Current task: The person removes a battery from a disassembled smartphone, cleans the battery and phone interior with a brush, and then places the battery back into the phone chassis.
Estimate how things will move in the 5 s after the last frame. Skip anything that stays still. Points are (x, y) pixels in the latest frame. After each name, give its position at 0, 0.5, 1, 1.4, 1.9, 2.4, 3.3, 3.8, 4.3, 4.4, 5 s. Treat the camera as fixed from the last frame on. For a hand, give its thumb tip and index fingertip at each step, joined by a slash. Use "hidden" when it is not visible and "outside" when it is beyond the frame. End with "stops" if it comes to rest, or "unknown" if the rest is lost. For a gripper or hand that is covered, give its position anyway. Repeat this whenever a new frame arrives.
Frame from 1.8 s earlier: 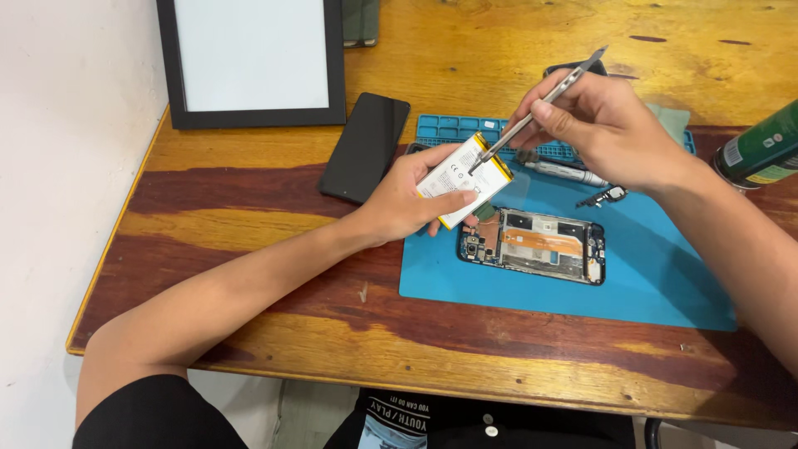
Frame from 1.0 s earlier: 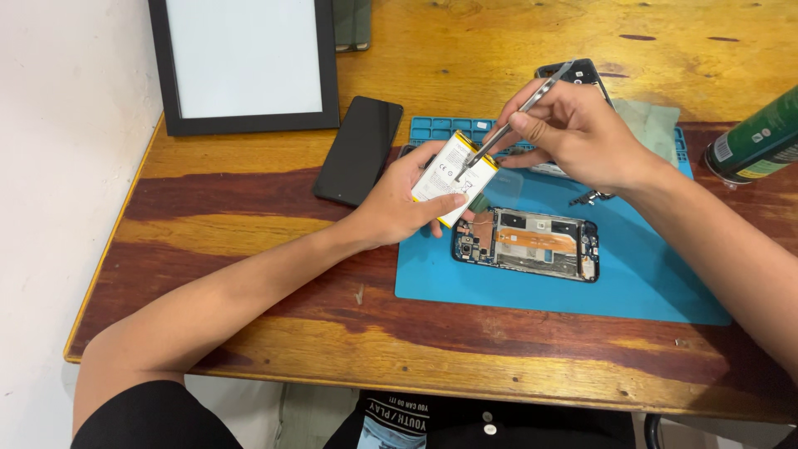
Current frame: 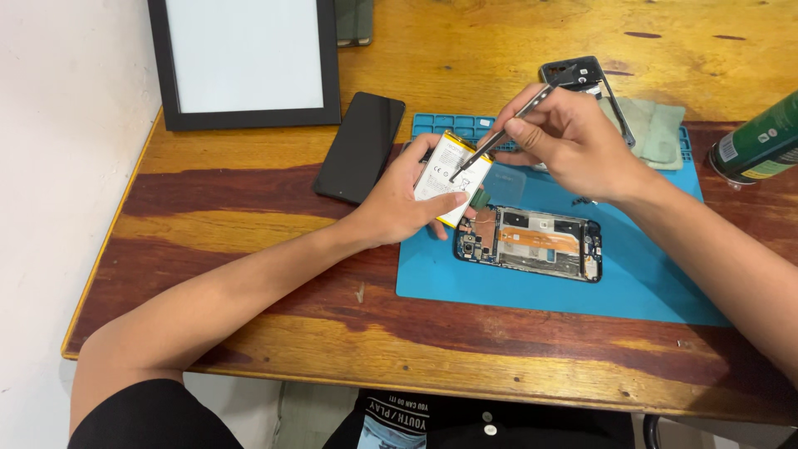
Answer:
white phone battery with yellow edges: (453, 178) (453, 177) (456, 177) (458, 178) (457, 175) (457, 179) (456, 177) (457, 177) (457, 168) (456, 169) (475, 206)
slim metal scraper tool: (509, 126) (514, 120) (515, 117) (512, 120) (511, 117) (509, 125) (507, 121) (513, 118) (567, 126) (577, 133) (570, 193)
left hand: (465, 195)/(460, 153) (465, 194)/(461, 153) (468, 196)/(467, 148) (469, 194)/(478, 151) (466, 193)/(475, 156) (469, 194)/(476, 160) (465, 194)/(474, 159) (466, 196)/(475, 157) (461, 173)/(477, 168) (456, 170)/(480, 169) (467, 239)/(494, 179)
right hand: (509, 121)/(500, 125) (509, 125)/(498, 127) (514, 118)/(503, 119) (508, 125)/(498, 122) (504, 124)/(497, 121) (503, 128)/(495, 124) (503, 124)/(494, 122) (504, 120)/(497, 117) (545, 151)/(545, 127) (550, 156)/(555, 129) (563, 195)/(561, 177)

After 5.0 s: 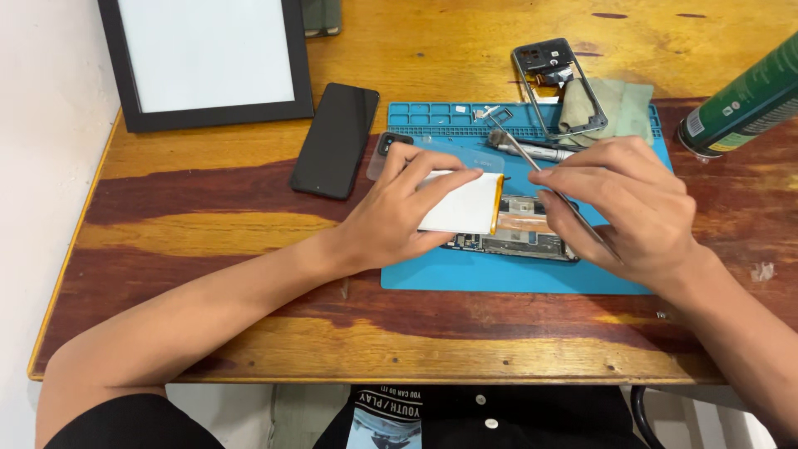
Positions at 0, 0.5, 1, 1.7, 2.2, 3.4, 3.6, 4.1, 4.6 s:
white phone battery with yellow edges: (458, 202) (445, 213) (439, 188) (407, 174) (430, 256) (433, 275) (434, 273) (439, 263) (439, 266)
slim metal scraper tool: (552, 187) (554, 175) (548, 216) (618, 187) (555, 180) (553, 170) (559, 133) (581, 205) (579, 231)
left hand: (451, 235)/(475, 174) (453, 225)/(466, 194) (426, 177)/(452, 177) (430, 179)/(444, 133) (417, 280)/(470, 240) (409, 300)/(482, 266) (414, 299)/(482, 261) (432, 272)/(485, 244) (429, 278)/(486, 247)
right hand: (545, 188)/(543, 171) (536, 211)/(530, 170) (531, 225)/(526, 198) (575, 194)/(576, 174) (540, 218)/(538, 193) (528, 193)/(519, 170) (569, 163)/(552, 123) (574, 225)/(544, 204) (597, 272)/(550, 233)

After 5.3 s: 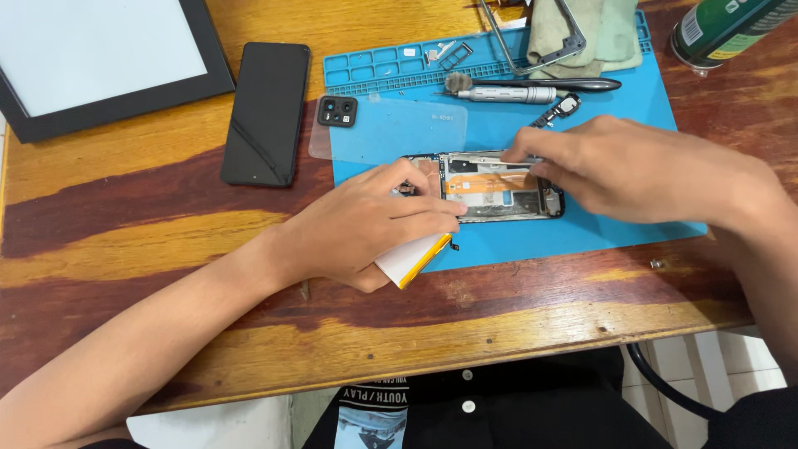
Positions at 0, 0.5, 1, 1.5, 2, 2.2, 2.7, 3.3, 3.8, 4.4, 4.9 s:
slim metal scraper tool: (539, 166) (547, 155) (539, 161) (536, 164) (572, 169) (554, 183) (536, 192) (535, 192) (558, 180) (577, 172) (581, 169)
left hand: (387, 268)/(454, 228) (390, 266)/(454, 226) (393, 267)/(456, 225) (390, 268)/(455, 224) (389, 268)/(454, 238) (382, 271)/(451, 240) (376, 278)/(451, 240) (377, 279)/(453, 237) (371, 283)/(447, 233) (371, 282)/(443, 232) (387, 267)/(453, 228)
right hand: (534, 174)/(509, 153) (558, 169)/(539, 158) (533, 173)/(506, 157) (541, 176)/(512, 166) (579, 186)/(546, 177) (571, 198)/(534, 189) (563, 200)/(531, 195) (558, 205)/(527, 193) (586, 185)/(546, 187) (619, 168)/(569, 176) (610, 175)/(570, 172)

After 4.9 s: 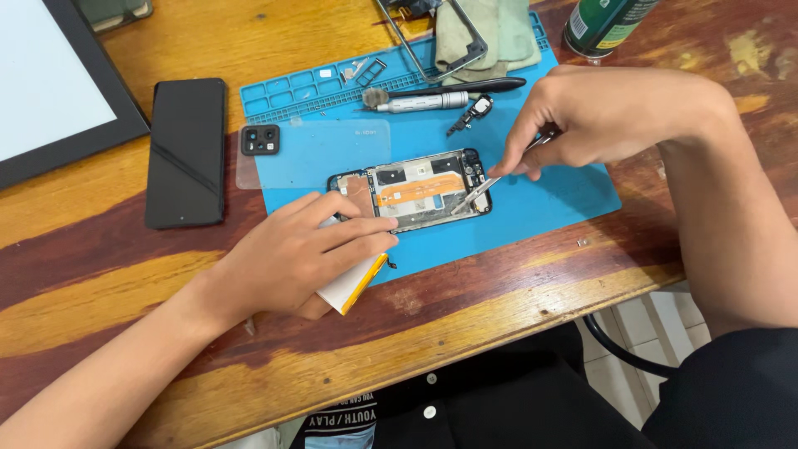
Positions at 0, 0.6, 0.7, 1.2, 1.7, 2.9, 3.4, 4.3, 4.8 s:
white phone battery with yellow edges: (344, 271) (343, 272) (344, 272) (344, 273) (346, 274) (345, 272) (345, 272) (308, 233) (372, 235)
slim metal scraper tool: (509, 168) (502, 171) (508, 171) (498, 173) (489, 176) (512, 138) (513, 141) (431, 146) (431, 146)
left hand: (336, 290)/(392, 244) (334, 293)/(387, 246) (334, 292)/(389, 246) (336, 292)/(389, 248) (331, 295)/(388, 248) (340, 287)/(390, 247) (337, 289)/(389, 248) (358, 269)/(284, 213) (358, 255)/(334, 246)
right hand: (535, 171)/(499, 172) (550, 156)/(500, 172) (556, 155)/(509, 170) (542, 162)/(493, 171) (541, 160)/(479, 178) (538, 139)/(505, 136) (545, 146)/(515, 136) (448, 158)/(447, 120) (400, 238)/(406, 227)

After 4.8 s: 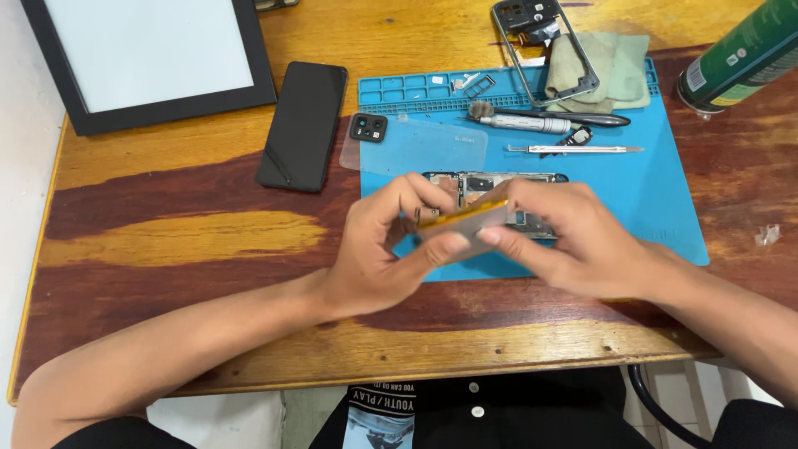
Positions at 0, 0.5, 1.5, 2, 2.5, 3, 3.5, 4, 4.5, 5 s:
white phone battery with yellow edges: (465, 229) (487, 194) (505, 266) (537, 219) (521, 217) (519, 200) (515, 175) (511, 202) stops
left hand: (454, 244)/(429, 232) (442, 200)/(440, 171) (457, 255)/(464, 244) (452, 230)/(448, 199) (454, 245)/(445, 231) (455, 266)/(449, 247) (453, 280)/(446, 262) (456, 246)/(457, 192) (450, 251)/(458, 175) (451, 249)/(458, 177)
right hand: (490, 238)/(496, 229) (509, 200)/(514, 194) (530, 312)/(522, 273) (538, 260)/(510, 180) (514, 260)/(501, 179) (515, 243)/(505, 167) (503, 225)/(498, 137) (501, 209)/(489, 173) (499, 212)/(493, 168) (500, 211)/(490, 166)

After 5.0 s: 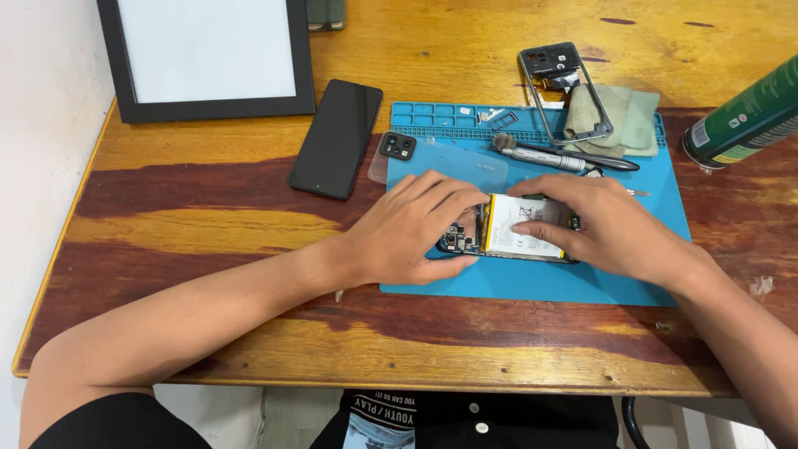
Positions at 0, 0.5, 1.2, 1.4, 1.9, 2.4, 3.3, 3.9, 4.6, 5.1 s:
opened smartphone chassis: (507, 227) (507, 227) (507, 227) (507, 227) (507, 227) (507, 227) (507, 227) (507, 227) (516, 227) (513, 205)
left hand: (469, 264)/(482, 197) (471, 259)/(479, 202) (472, 255)/(472, 198) (473, 255)/(473, 207) (474, 255)/(477, 211) (473, 257)/(473, 208) (476, 258)/(473, 209) (478, 256)/(478, 206) (475, 254)/(459, 177) (489, 243)/(495, 203)
right hand: (517, 233)/(510, 192) (525, 233)/(508, 196) (527, 242)/(511, 222) (529, 243)/(510, 221) (530, 243)/(511, 222) (529, 243)/(511, 222) (529, 246)/(511, 221) (528, 247)/(511, 222) (521, 273)/(517, 171) (518, 222)/(514, 205)

